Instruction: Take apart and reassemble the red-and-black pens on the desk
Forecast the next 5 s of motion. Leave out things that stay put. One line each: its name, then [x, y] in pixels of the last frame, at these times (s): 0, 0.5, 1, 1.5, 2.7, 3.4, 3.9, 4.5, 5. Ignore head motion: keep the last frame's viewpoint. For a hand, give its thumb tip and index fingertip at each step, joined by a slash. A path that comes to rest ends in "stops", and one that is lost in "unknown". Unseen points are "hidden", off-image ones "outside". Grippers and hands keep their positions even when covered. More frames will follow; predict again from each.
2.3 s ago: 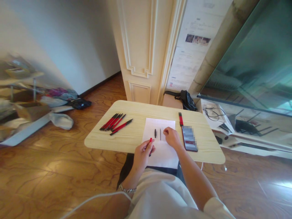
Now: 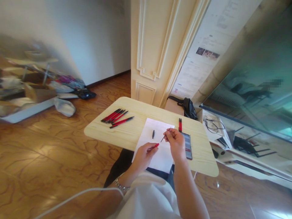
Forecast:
red-and-black pen (barrel): [153, 147] [153, 148] [151, 146] [146, 144] [153, 146] [152, 147] [148, 146] [151, 146] [153, 147]
thin pen refill: [163, 138] [159, 141] [157, 143] [151, 138] [160, 138] [159, 139] [155, 137] [158, 138] [160, 139]
black pen tip section: [153, 134] [153, 134] [153, 134] [153, 134] [153, 134] [153, 134] [153, 135] [166, 129] [165, 131]
left hand: [157, 148]/[159, 145] [157, 149]/[159, 146] [154, 147]/[156, 145] [150, 145]/[152, 144] [157, 148]/[158, 146] [156, 148]/[157, 148] [153, 146]/[155, 146] [155, 148]/[156, 146] [156, 149]/[158, 147]
right hand: [168, 132]/[168, 131] [162, 137]/[161, 137] [158, 140]/[157, 144] [157, 133]/[156, 135] [167, 130]/[166, 129] [162, 133]/[162, 132] [154, 132]/[156, 133] [170, 126]/[169, 124] [169, 128]/[169, 126]

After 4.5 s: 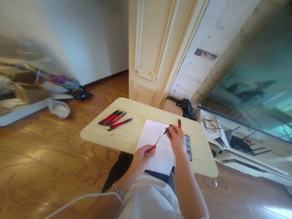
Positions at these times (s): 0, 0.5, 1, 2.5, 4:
red-and-black pen (barrel): [151, 149] [153, 149] [153, 150] [155, 157] [155, 153]
black pen tip section: [167, 131] [166, 133] [163, 137] [161, 147] [159, 147]
left hand: [155, 150]/[156, 148] [157, 152]/[158, 150] [157, 152]/[158, 150] [160, 154]/[159, 156] [159, 153]/[158, 156]
right hand: [170, 128]/[170, 126] [170, 130]/[170, 128] [166, 133]/[167, 131] [164, 141]/[161, 142] [162, 141]/[161, 143]

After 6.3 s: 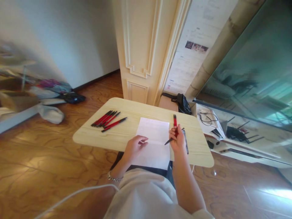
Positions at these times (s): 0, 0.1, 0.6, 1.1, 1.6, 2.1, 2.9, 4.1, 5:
red-and-black pen (barrel): [174, 137] [172, 136] [163, 129] [160, 130] [160, 130] [167, 131] [170, 133] [179, 117] [176, 120]
black pen tip section: [168, 142] [165, 142] [155, 129] [154, 131] [154, 131] [161, 137] [163, 138] hidden hidden
left hand: [148, 143]/[148, 140] [146, 140]/[147, 138] [147, 139]/[150, 138] [147, 140]/[150, 138] [147, 140]/[150, 138] [147, 140]/[150, 138] [154, 149]/[156, 147] [154, 135]/[154, 132] [146, 136]/[146, 134]
right hand: [181, 125]/[176, 129] [179, 125]/[173, 129] [159, 127]/[159, 128] [155, 130]/[154, 131] [155, 130]/[154, 131] [162, 128]/[162, 127] [178, 125]/[172, 126] [180, 122]/[179, 122] [178, 124]/[178, 125]

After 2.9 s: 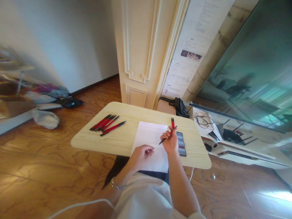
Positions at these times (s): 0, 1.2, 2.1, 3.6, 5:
red-and-black pen (barrel): [168, 135] [177, 120] [174, 124] stops
red-and-black pen (barrel): [113, 128] [113, 128] [113, 128] [114, 129] [147, 143]
black pen tip section: hidden hidden hidden [122, 124] [148, 135]
left hand: [153, 151]/[155, 150] [153, 138]/[153, 135] [145, 139]/[146, 137] [114, 131]/[114, 132] [136, 143]/[134, 146]
right hand: [176, 128]/[171, 129] [178, 125]/[177, 125] [176, 127]/[176, 128] [159, 144]/[158, 141] [160, 142]/[159, 141]

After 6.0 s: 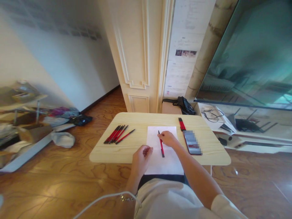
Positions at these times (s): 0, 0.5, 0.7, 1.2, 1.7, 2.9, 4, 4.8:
red-and-black pen (barrel): [162, 145] [163, 157] [163, 153] [164, 160] [162, 160] [162, 160] stops
black pen tip section: [159, 134] [162, 141] [163, 144] [165, 148] [163, 146] [163, 145] [163, 143] [164, 135]
left hand: [152, 149]/[152, 151] [164, 147]/[164, 151] [166, 149]/[165, 153] [164, 150]/[166, 156] [164, 150]/[166, 152] stops
right hand: [158, 135]/[161, 140] [163, 142]/[160, 143] [163, 139]/[160, 142] [165, 140]/[161, 144] [163, 139]/[161, 141] [163, 139]/[161, 142] [162, 140]/[161, 142] [165, 131]/[163, 133]

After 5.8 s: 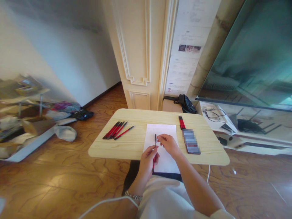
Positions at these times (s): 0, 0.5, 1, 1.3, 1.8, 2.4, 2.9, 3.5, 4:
red-and-black pen (barrel): [154, 160] [155, 160] [155, 160] [157, 161] [158, 161] [156, 160] [159, 161] [161, 159] [163, 160]
thin pen refill: [156, 144] [157, 144] [156, 143] [159, 143] [166, 132] [163, 135] [164, 137] stops
left hand: [158, 148]/[158, 147] [159, 149]/[159, 149] [158, 149]/[159, 148] [161, 150]/[162, 148] [163, 151]/[164, 150] [158, 149]/[159, 145] [163, 150]/[159, 149] [165, 149]/[161, 151] [167, 152]/[162, 153]
right hand: [159, 137]/[157, 139] [161, 135]/[162, 138] [160, 136]/[162, 137] [161, 142]/[160, 146] [165, 132]/[164, 135] [162, 136]/[164, 137] [160, 146]/[159, 148] [162, 147]/[160, 149] [167, 138]/[167, 138]

